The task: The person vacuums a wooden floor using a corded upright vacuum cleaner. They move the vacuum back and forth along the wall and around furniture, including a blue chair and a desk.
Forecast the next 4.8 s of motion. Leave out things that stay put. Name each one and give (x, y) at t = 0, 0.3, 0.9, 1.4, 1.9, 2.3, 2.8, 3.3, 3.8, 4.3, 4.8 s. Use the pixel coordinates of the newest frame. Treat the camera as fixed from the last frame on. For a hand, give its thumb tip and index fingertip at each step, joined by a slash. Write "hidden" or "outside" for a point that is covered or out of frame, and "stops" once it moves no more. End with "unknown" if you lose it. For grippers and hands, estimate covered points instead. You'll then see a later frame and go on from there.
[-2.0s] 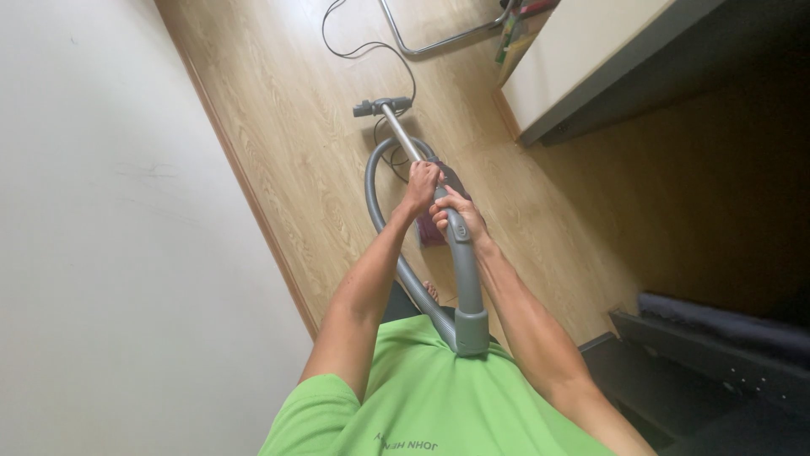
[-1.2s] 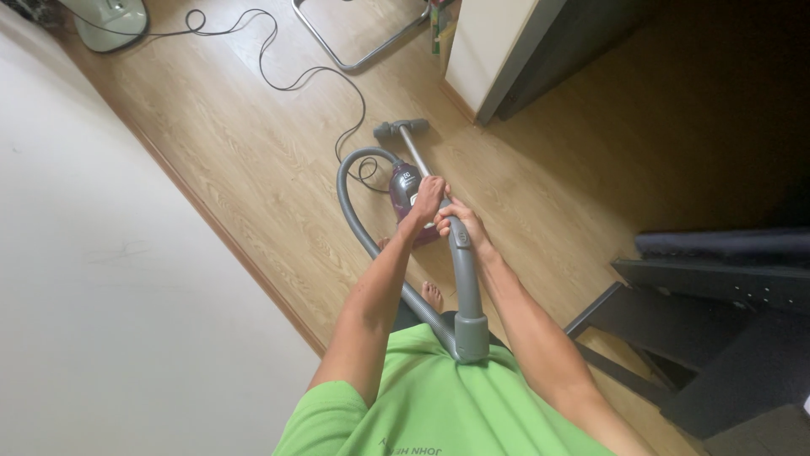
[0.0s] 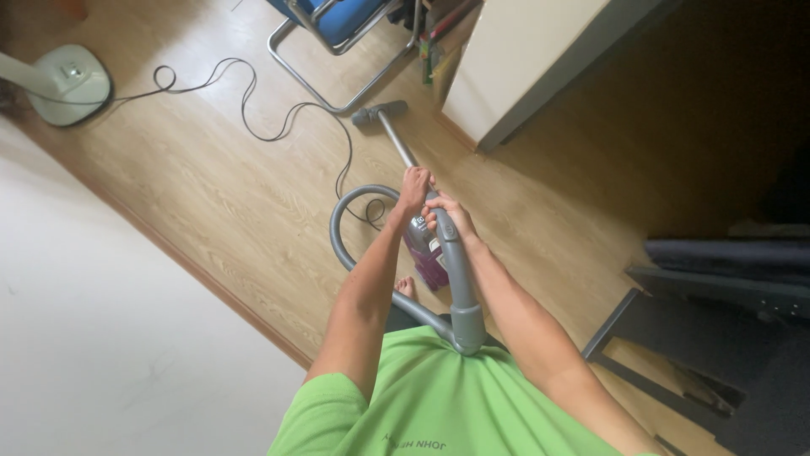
grey vacuum cleaner wand with floor head and hose: (411, 162) (411, 161) (426, 182) (468, 211) (526, 247) (570, 281) (606, 297) (629, 315) (623, 306) (563, 259) (490, 227)
left hand: (430, 177)/(432, 180) (431, 177)/(432, 180) (446, 198)/(446, 200) (483, 229)/(483, 228) (533, 267)/(534, 267) (570, 302)/(569, 302) (596, 316)/(594, 316) (617, 334)/(612, 337) (610, 328)/(610, 328) (557, 281)/(558, 280) (499, 247)/(499, 245)
right hand: (429, 201)/(430, 192) (430, 201)/(430, 189) (445, 222)/(444, 206) (482, 253)/(482, 243) (534, 293)/(530, 293) (576, 327)/(573, 323) (609, 341)/(605, 341) (631, 361)/(627, 359) (626, 354)/(623, 351) (568, 306)/(563, 307) (502, 271)/(498, 279)

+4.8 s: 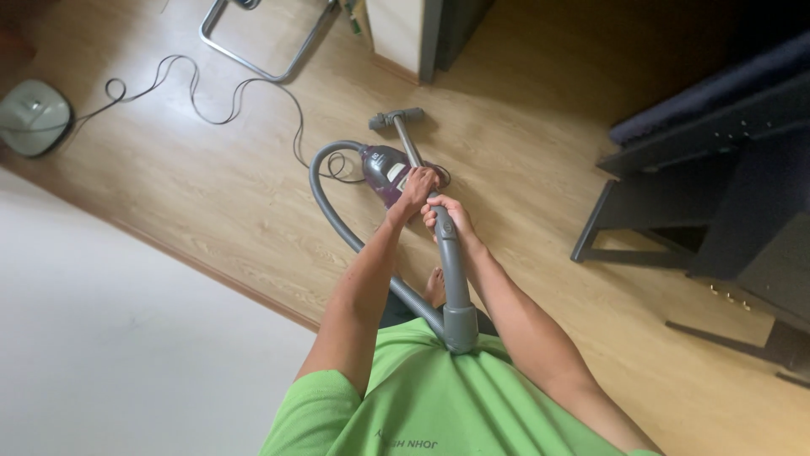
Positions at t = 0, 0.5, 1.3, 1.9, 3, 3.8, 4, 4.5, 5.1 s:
grey vacuum cleaner wand with floor head and hose: (416, 162) (370, 143) (325, 104) (295, 94) (296, 100) (298, 108) (296, 107) (282, 97) (277, 91)
left hand: (436, 184)/(437, 182) (394, 160)/(396, 160) (351, 117)/(353, 117) (321, 110)/(323, 110) (321, 110)/(323, 112) (322, 112)/(324, 114) (322, 113)/(324, 115) (308, 108)/(309, 107) (302, 97)/(304, 99)
right hand: (431, 198)/(428, 207) (388, 174)/(387, 180) (343, 130)/(344, 138) (311, 122)/(313, 123) (319, 124)/(319, 133) (322, 130)/(322, 139) (320, 129)/(320, 139) (305, 121)/(305, 130) (297, 113)/(297, 121)

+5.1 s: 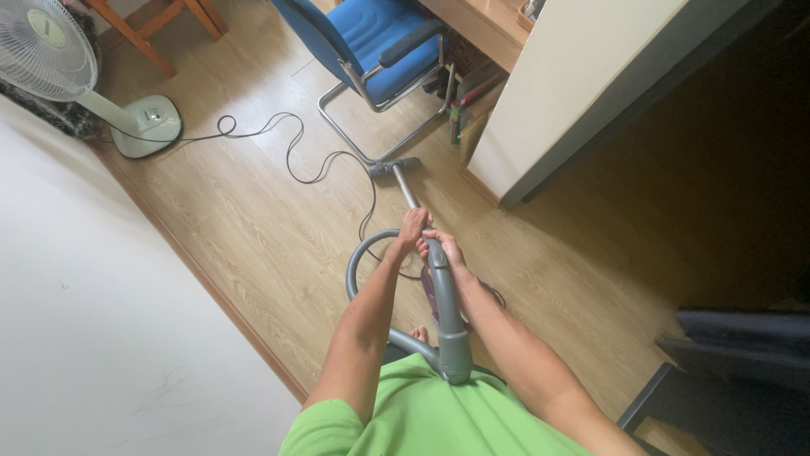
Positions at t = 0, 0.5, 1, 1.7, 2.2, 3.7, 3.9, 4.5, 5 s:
grey vacuum cleaner wand with floor head and hose: (413, 204) (428, 222) (437, 247) (427, 243) (405, 224) (397, 211) (404, 220) (412, 236) (400, 238)
left hand: (432, 215)/(432, 215) (450, 231)/(448, 232) (460, 258)/(458, 257) (450, 252)/(450, 252) (428, 232)/(428, 232) (412, 208)/(419, 216) (421, 215)/(427, 222) (431, 232)/(435, 235) (416, 235)/(423, 242)
right hand: (427, 231)/(423, 238) (444, 248)/(440, 256) (455, 273)/(452, 280) (447, 271)/(443, 278) (423, 251)/(420, 256) (415, 233)/(413, 239) (428, 238)/(425, 245) (438, 254)/(437, 261) (424, 256)/(423, 263)

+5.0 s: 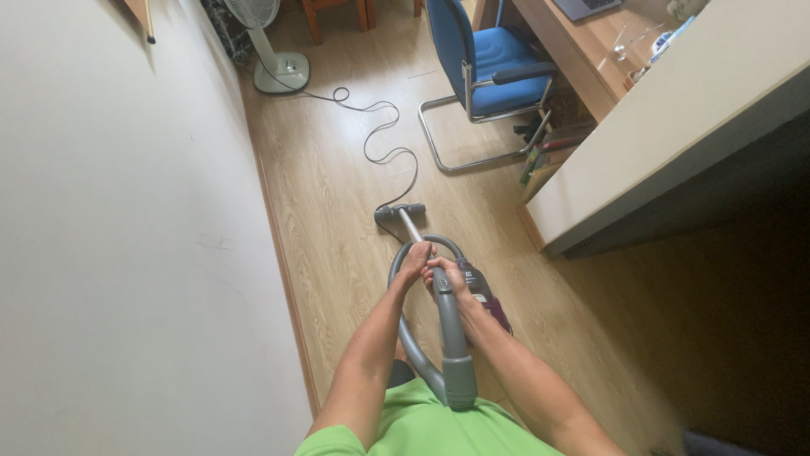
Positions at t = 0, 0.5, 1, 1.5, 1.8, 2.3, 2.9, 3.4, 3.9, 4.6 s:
grey vacuum cleaner wand with floor head and hose: (416, 237) (397, 218) (387, 204) (387, 206) (398, 216) (397, 235) (377, 230) (358, 212) (347, 204) (358, 212)
left hand: (431, 240)/(434, 250) (412, 221)/(417, 230) (401, 205)/(406, 218) (401, 205)/(406, 219) (413, 218)/(417, 227) (410, 235)/(415, 246) (392, 232)/(397, 241) (376, 216)/(381, 222) (367, 207)/(372, 214) (380, 222)/(383, 223)
right hand: (430, 261)/(427, 266) (410, 243)/(406, 248) (397, 227)/(393, 232) (399, 228)/(396, 233) (410, 238)/(407, 242) (412, 258)/(408, 263) (391, 255)/(387, 259) (371, 236)/(368, 241) (363, 227)/(359, 231) (375, 236)/(371, 240)

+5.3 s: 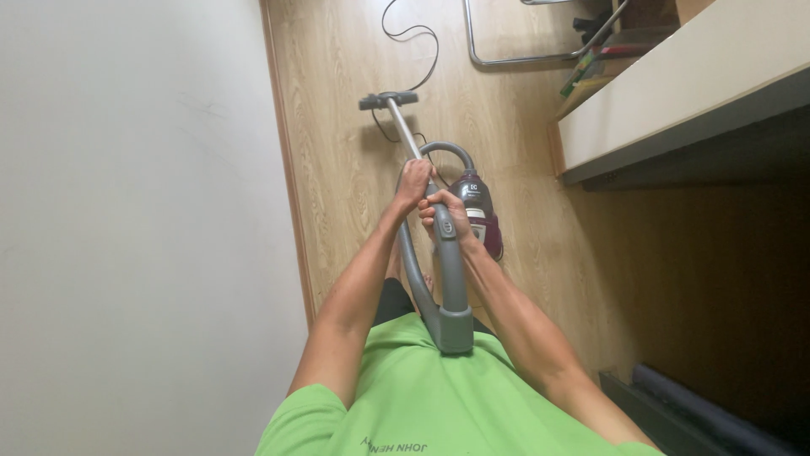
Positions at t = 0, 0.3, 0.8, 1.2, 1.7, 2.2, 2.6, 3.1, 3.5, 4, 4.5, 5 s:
grey vacuum cleaner wand with floor head and hose: (415, 153) (380, 161) (395, 162) (461, 157) (417, 153) (339, 158) (307, 149) (297, 143) (304, 144) (302, 156) (301, 181) (318, 211)
left hand: (429, 170)/(431, 174) (403, 173)/(405, 178) (420, 176)/(420, 180) (475, 180)/(475, 180) (434, 172)/(435, 174) (360, 170)/(364, 173) (333, 158)/(335, 161) (325, 151)/(328, 155) (333, 152)/(335, 154) (331, 164)/(333, 165) (329, 190)/(330, 190) (341, 220)/(344, 223)
right hand: (431, 196)/(427, 200) (415, 195)/(411, 200) (432, 199)/(427, 203) (473, 201)/(467, 205) (433, 195)/(429, 199) (359, 195)/(355, 197) (327, 183)/(325, 188) (319, 174)/(320, 176) (327, 172)/(325, 175) (324, 184)/(322, 187) (317, 213)/(316, 215) (332, 246)/(329, 247)

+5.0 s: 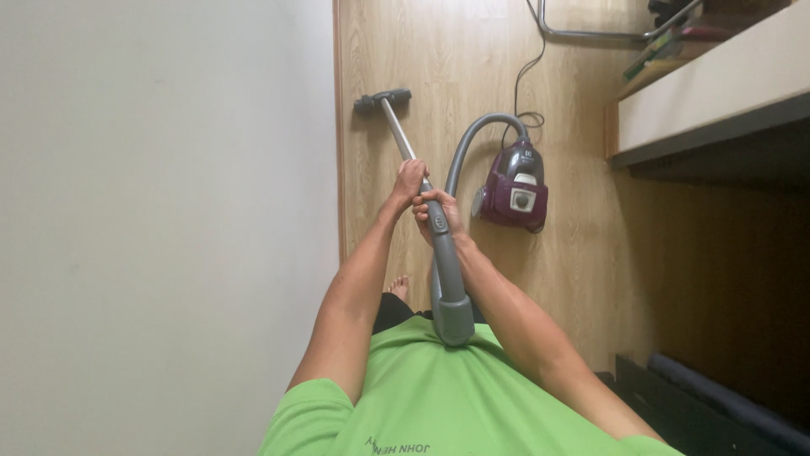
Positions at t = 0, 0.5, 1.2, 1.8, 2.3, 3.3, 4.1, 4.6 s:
grey vacuum cleaner wand with floor head and hose: (409, 155) (437, 178) (492, 195) (521, 197) (534, 171) (561, 105) (571, 91) (571, 92)
left hand: (424, 169)/(425, 172) (448, 191)/(448, 197) (499, 209)/(497, 214) (526, 211)/(525, 216) (538, 186)/(537, 192) (560, 128)/(561, 131) (569, 111)/(564, 101) (577, 100)/(569, 90)
right hand: (426, 194)/(422, 194) (454, 215)/(449, 217) (511, 231)/(505, 234) (536, 231)/(531, 232) (551, 205)/(545, 209) (575, 143)/(568, 144) (595, 134)/(581, 130) (558, 181)/(548, 189)

